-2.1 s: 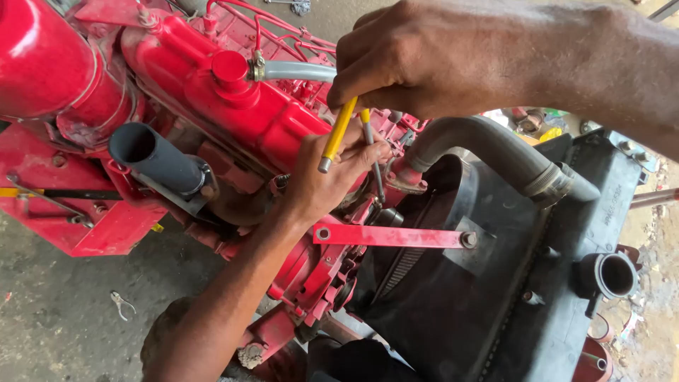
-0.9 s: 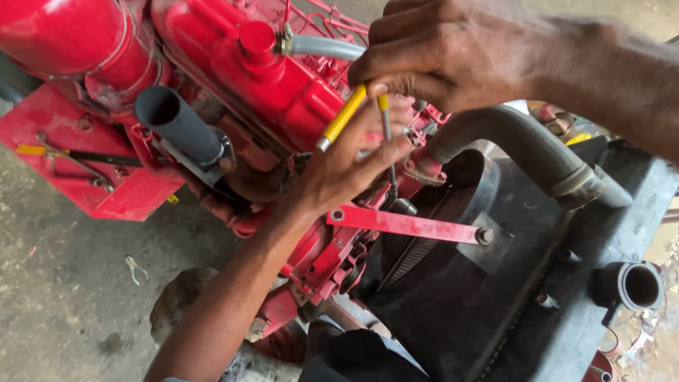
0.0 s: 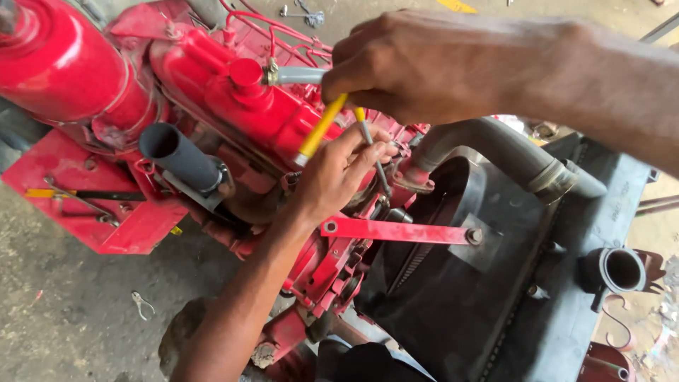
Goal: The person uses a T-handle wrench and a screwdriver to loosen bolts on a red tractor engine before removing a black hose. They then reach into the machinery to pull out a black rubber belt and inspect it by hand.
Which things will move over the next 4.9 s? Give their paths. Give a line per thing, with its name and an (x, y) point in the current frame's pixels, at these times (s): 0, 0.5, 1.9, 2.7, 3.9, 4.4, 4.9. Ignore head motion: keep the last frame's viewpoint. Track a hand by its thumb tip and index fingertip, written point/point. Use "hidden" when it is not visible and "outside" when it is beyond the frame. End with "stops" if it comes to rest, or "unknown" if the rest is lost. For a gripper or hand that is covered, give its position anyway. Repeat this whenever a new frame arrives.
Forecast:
yellow T-handle socket wrench: (363, 124) (372, 133) (360, 128) (364, 137) (365, 138) (361, 141) (369, 146)
left hand: (379, 146)/(386, 140) (384, 154)/(387, 150) (376, 147)/(378, 147) (383, 153)/(377, 150) (381, 155)/(372, 158) (373, 152)/(370, 139) (361, 158)/(367, 118)
right hand: (350, 113)/(325, 106) (401, 110)/(359, 113) (364, 102)/(330, 95) (388, 97)/(336, 100) (351, 120)/(333, 103) (335, 129)/(338, 88) (347, 151)/(348, 82)

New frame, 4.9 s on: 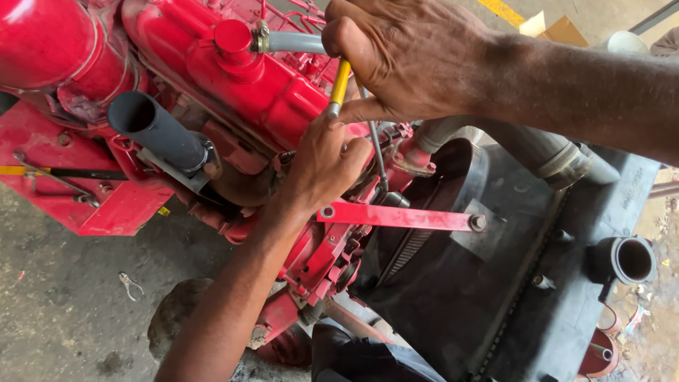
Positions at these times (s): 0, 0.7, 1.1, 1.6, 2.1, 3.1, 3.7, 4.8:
yellow T-handle socket wrench: (370, 122) (354, 80) (387, 43) (436, 159) (406, 193) (407, 174) (450, 123) (585, 221)
left hand: (360, 136)/(368, 90) (363, 92)/(365, 90) (353, 2)/outside (375, 245)/(379, 229) (379, 222)/(379, 200) (379, 215)/(383, 200) (374, 179)/(389, 178) (332, 178)/(316, 179)
right hand: (346, 127)/(349, 46) (343, 55)/outside (413, 99)/(423, 100) (515, 250)/(499, 197) (500, 273)/(461, 215) (483, 266)/(455, 204) (528, 237)/(511, 178) outside/(570, 364)

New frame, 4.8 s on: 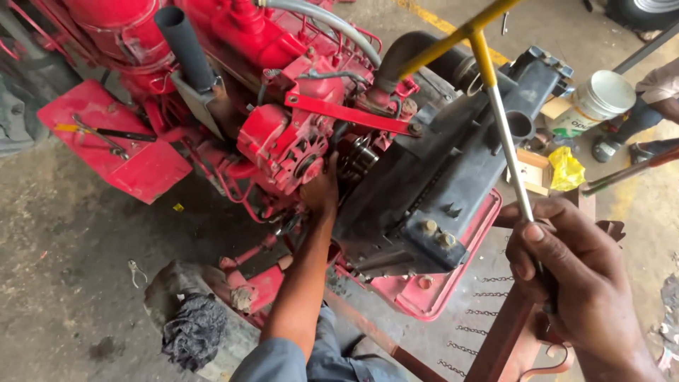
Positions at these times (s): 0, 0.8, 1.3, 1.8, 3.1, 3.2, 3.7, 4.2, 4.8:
yellow T-handle socket wrench: (495, 101) (504, 97) (509, 100) (523, 117) (524, 280) (521, 268) (500, 243) (488, 248) (420, 357)
small brass fitting: hidden hidden hidden hidden (421, 281) (421, 281) (410, 281) (424, 331) outside
left hand: (334, 156)/(321, 162) (341, 160)/(326, 151) (331, 167)/(319, 161) (335, 170)/(325, 159) (402, 344)/(411, 334) (426, 318)/(427, 311) (424, 294)/(426, 293) (422, 330)/(417, 329) outside
right hand: (533, 229)/(509, 218) (534, 223)/(513, 207) (534, 228)/(513, 213) (525, 237)/(509, 234) (484, 308)/(493, 303) (484, 294)/(493, 283) (451, 267)/(472, 252) (458, 264)/(476, 255) outside

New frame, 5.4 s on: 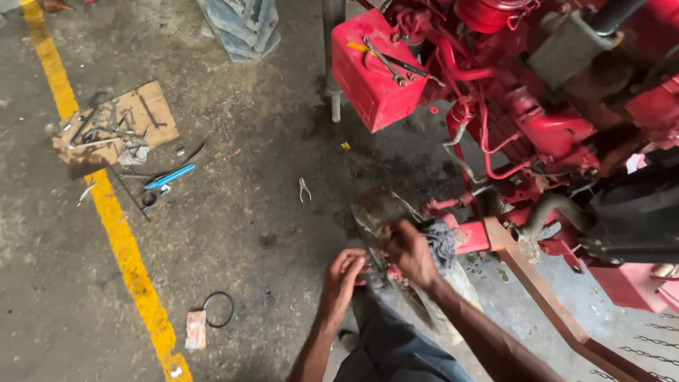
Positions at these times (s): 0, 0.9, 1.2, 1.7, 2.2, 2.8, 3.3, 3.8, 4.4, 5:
small brass fitting: (384, 231) hidden hidden (338, 33) (278, 41) (314, 45) outside hidden hidden hidden
short red tube: hidden (400, 81) (344, 52) (323, 51) (272, 69) (247, 119) hidden hidden hidden hidden
left hand: (359, 259)/(365, 256) (387, 89)/(388, 84) (342, 60)/(339, 62) (312, 55)/(318, 61) (265, 71)/(275, 71) (242, 118)/(228, 125) (333, 84)/(333, 82) outside (408, 22)/(426, 31) (439, 234)/(464, 239)
right hand: (388, 244)/(384, 229) (417, 47)/(423, 43) (411, 54)/(413, 55) (339, 33)/(342, 35) (279, 48)/(283, 48) (316, 49)/(320, 55) outside outside (367, 18)/outside (445, 250)/(440, 220)

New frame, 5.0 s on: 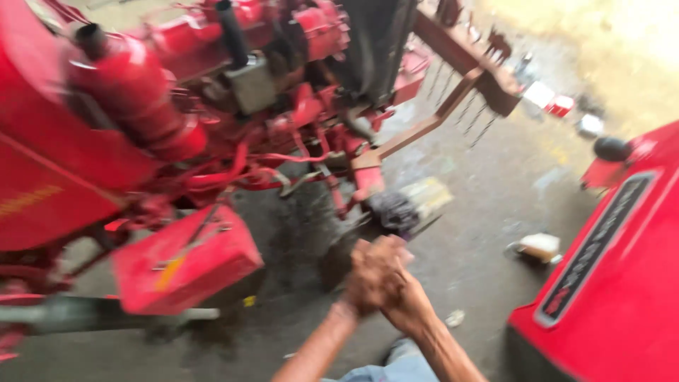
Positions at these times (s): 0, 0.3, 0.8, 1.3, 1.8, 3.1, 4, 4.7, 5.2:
curved black rubber hose: (359, 125) (359, 125) (359, 125) (342, 141) (355, 117) (336, 117) (338, 114) hidden hidden
left hand: (400, 275)/(403, 252) (369, 230)/(362, 217) (366, 202)/(362, 200) (346, 163)/(344, 170) (348, 143)/(344, 146) (334, 118)/(333, 116) (323, 118)/(319, 113) (328, 111)/(323, 105) (324, 116)/(320, 110)
right hand: (399, 264)/(368, 262) (515, 251)/(493, 246) (446, 207)/(436, 210) (383, 173)/(379, 165) (363, 147)/(359, 130) (325, 138)/(327, 134) (326, 132)/(325, 136) (326, 136)/(327, 139) (322, 145)/(322, 148)

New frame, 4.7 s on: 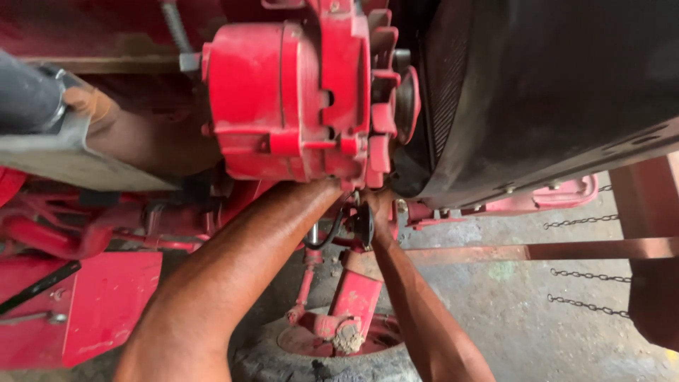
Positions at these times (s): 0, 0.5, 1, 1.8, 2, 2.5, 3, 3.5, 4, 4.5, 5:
left hand: (383, 140)/(384, 123) (374, 144)/(374, 127) (366, 144)/(366, 127) (360, 149)/(361, 129) (352, 156)/(353, 137) (354, 151)/(356, 132) (340, 180)/(345, 162) (341, 193)/(341, 175) (335, 163)/(337, 162) (337, 163)/(333, 158) (340, 169)/(340, 159)
right hand: (360, 180)/(361, 183) (353, 181)/(352, 185) (370, 181)/(369, 186) (368, 183)/(360, 179) (366, 191)/(358, 187) (374, 185)/(355, 177) (370, 170)/(368, 163) (371, 168)/(369, 157) (366, 173)/(372, 162) (365, 179)/(388, 156) (381, 154)/(389, 145)

